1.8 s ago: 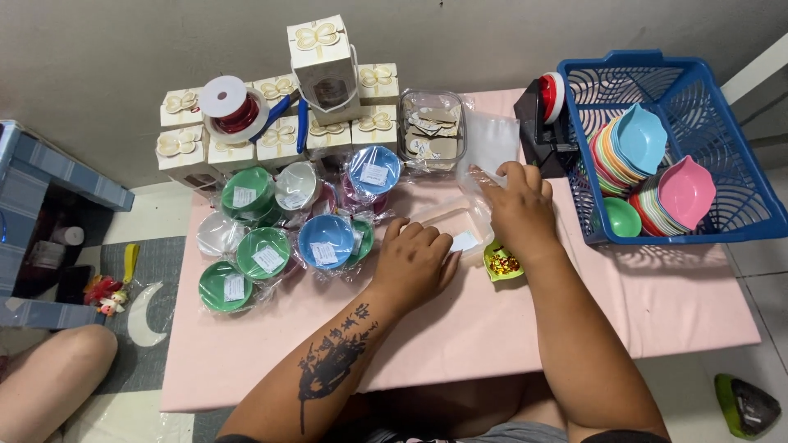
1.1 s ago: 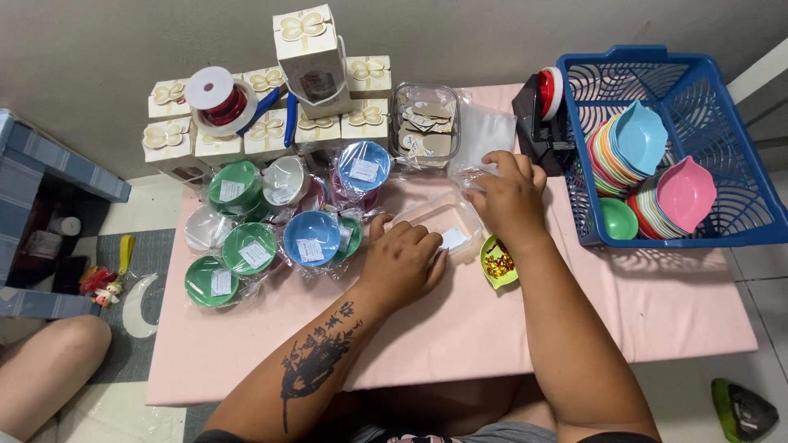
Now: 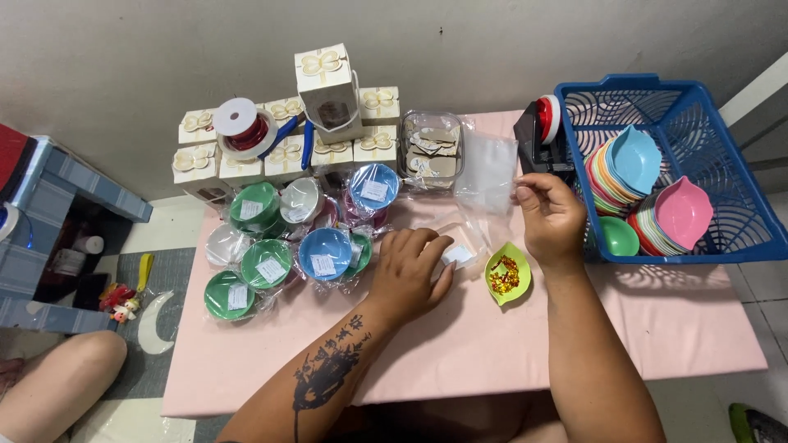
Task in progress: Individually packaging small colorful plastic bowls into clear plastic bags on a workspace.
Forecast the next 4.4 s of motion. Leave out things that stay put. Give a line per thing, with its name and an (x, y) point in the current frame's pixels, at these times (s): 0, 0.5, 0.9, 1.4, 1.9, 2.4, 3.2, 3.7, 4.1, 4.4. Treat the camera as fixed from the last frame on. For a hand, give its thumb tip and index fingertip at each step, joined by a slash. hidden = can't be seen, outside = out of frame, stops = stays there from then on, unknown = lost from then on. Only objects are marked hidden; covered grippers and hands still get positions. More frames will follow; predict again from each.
small round green plastic bowl: (618, 237) (618, 237) (618, 237) (618, 237) (618, 237) (611, 239) (624, 223) (488, 268) (454, 261) (437, 242)
clear plastic bag: (480, 219) (473, 229) (458, 222) (440, 214) (425, 247) (426, 249) (423, 248) (406, 230) stops
left hand: (452, 266)/(449, 244) (451, 259)/(436, 209) (428, 243)/(411, 208) (434, 271)/(434, 213) (412, 232)/(415, 202) (421, 240)/(426, 206) (420, 240)/(425, 204) (403, 234)/(389, 192) (420, 240)/(387, 192) (428, 241)/(388, 194)
right hand: (523, 186)/(519, 183) (491, 201)/(491, 205) (487, 210)/(514, 180) (473, 228)/(491, 234) (482, 297)/(463, 285) (615, 228)/(607, 231) (639, 203)/(653, 212) (510, 256)/(528, 261) (475, 248)/(488, 255) (452, 227)/(457, 238)

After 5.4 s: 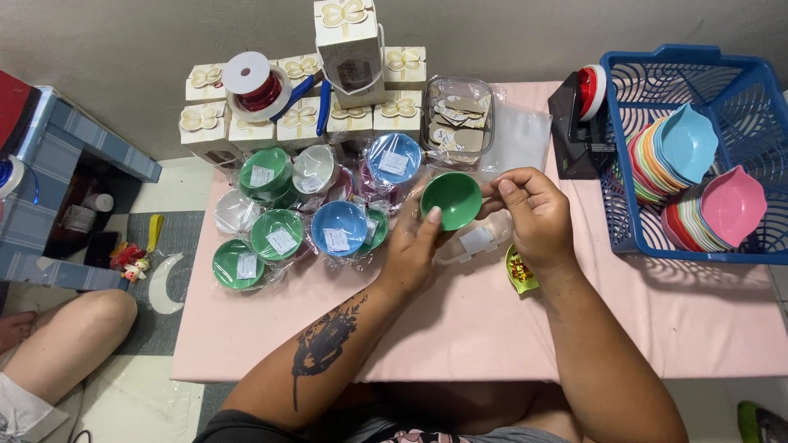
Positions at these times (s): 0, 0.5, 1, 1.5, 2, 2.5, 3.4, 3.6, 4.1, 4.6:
small white printed paper label: (477, 239) (477, 239) (477, 239) (477, 239) (477, 239) (473, 244) (466, 235) (473, 225) (516, 179) (503, 188)
left hand: (436, 214)/(430, 172) (425, 207)/(416, 168) (416, 203)/(421, 205) (430, 208)/(419, 181) (426, 211)/(413, 184) (425, 209)/(414, 182) (424, 210)/(413, 183) (422, 210)/(411, 184) (417, 209)/(410, 182) (451, 222)/(415, 183)
right hand: (506, 181)/(497, 184) (487, 194)/(496, 191) (497, 190)/(508, 193) (538, 172)/(532, 165) (493, 233)/(474, 228) (456, 268)/(465, 236) (471, 237)/(469, 232) (473, 228)/(472, 215) (532, 171)/(529, 168) (540, 192)/(515, 179)

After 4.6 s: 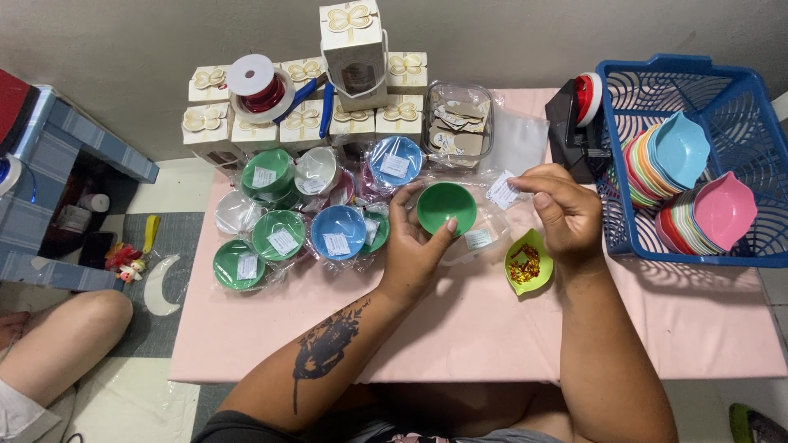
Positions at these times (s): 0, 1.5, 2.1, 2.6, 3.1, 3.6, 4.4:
small round green plastic bowl: (446, 209) (458, 214) (462, 218) (473, 218) (482, 216) (473, 228) (461, 231)
clear plastic bag: (463, 206) (467, 212) (470, 216) (475, 215) (485, 215) (479, 223) (476, 222)
small white printed paper label: (502, 191) (459, 222) (460, 222) (468, 220) (477, 221) (471, 232) hidden
left hand: (451, 223)/(416, 185) (458, 232)/(419, 183) (458, 235)/(430, 179) (466, 237)/(434, 182) (480, 249)/(452, 191) (491, 261)/(472, 202) (448, 235)/(468, 195)
right hand: (539, 194)/(515, 182) (492, 208)/(490, 197) (484, 213)/(489, 199) (494, 198)/(494, 198) (508, 187)/(503, 194) (500, 193)/(492, 201) (494, 230)/(496, 217)

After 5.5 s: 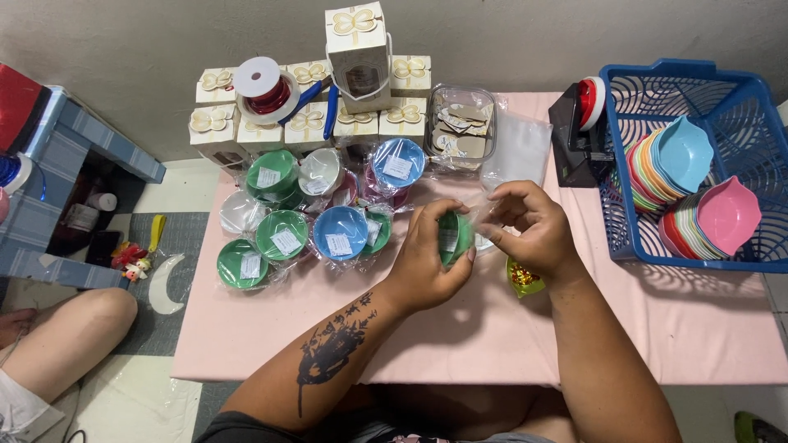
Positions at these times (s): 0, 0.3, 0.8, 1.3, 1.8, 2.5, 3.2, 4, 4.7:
small round green plastic bowl: (453, 236) (454, 239) (457, 237) (454, 240) (450, 247) (451, 255) (453, 249) stops
clear plastic bag: (468, 230) (469, 229) (467, 230) (465, 232) (462, 236) (458, 253) (459, 249) (462, 243) (465, 240)
left hand: (469, 252)/(458, 208) (468, 248)/(460, 209) (459, 241)/(462, 204) (462, 258)/(463, 214) (466, 251)/(460, 227) (468, 256)/(456, 245) (468, 249)/(466, 246) (470, 250)/(468, 221) (470, 240)/(462, 225)
right hand: (478, 229)/(493, 195) (516, 220)/(496, 186) (482, 221)/(478, 203) (485, 231)/(480, 209) (478, 241)/(476, 209) (463, 257)/(459, 242) (470, 251)/(467, 250) (478, 235)/(472, 236) (458, 245)/(465, 219)

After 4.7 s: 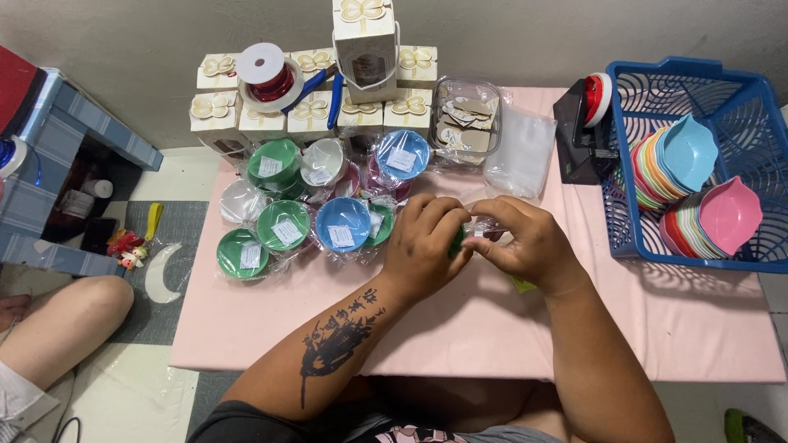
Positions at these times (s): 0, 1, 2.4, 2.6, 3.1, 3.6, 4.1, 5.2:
small round green plastic bowl: (456, 240) (457, 241) (454, 237) (457, 235) (461, 221) (470, 219) (472, 230) (464, 224)
clear plastic bag: (468, 234) (462, 237) (462, 234) (463, 230) (466, 220) (474, 218) (473, 228) (469, 222)
left hand: (473, 234)/(465, 219) (458, 231)/(460, 225) (471, 233)/(468, 212) (476, 235)/(472, 205) (473, 231)/(474, 206) (485, 241)/(477, 201) (436, 208)/(479, 204) (476, 238)/(475, 199)
right hand: (461, 239)/(468, 212) (464, 226)/(467, 227) (475, 227)/(472, 222) (485, 219)/(483, 209) (486, 212)/(482, 209) (494, 209)/(489, 207) (509, 215)/(504, 213) (493, 222)/(487, 217)

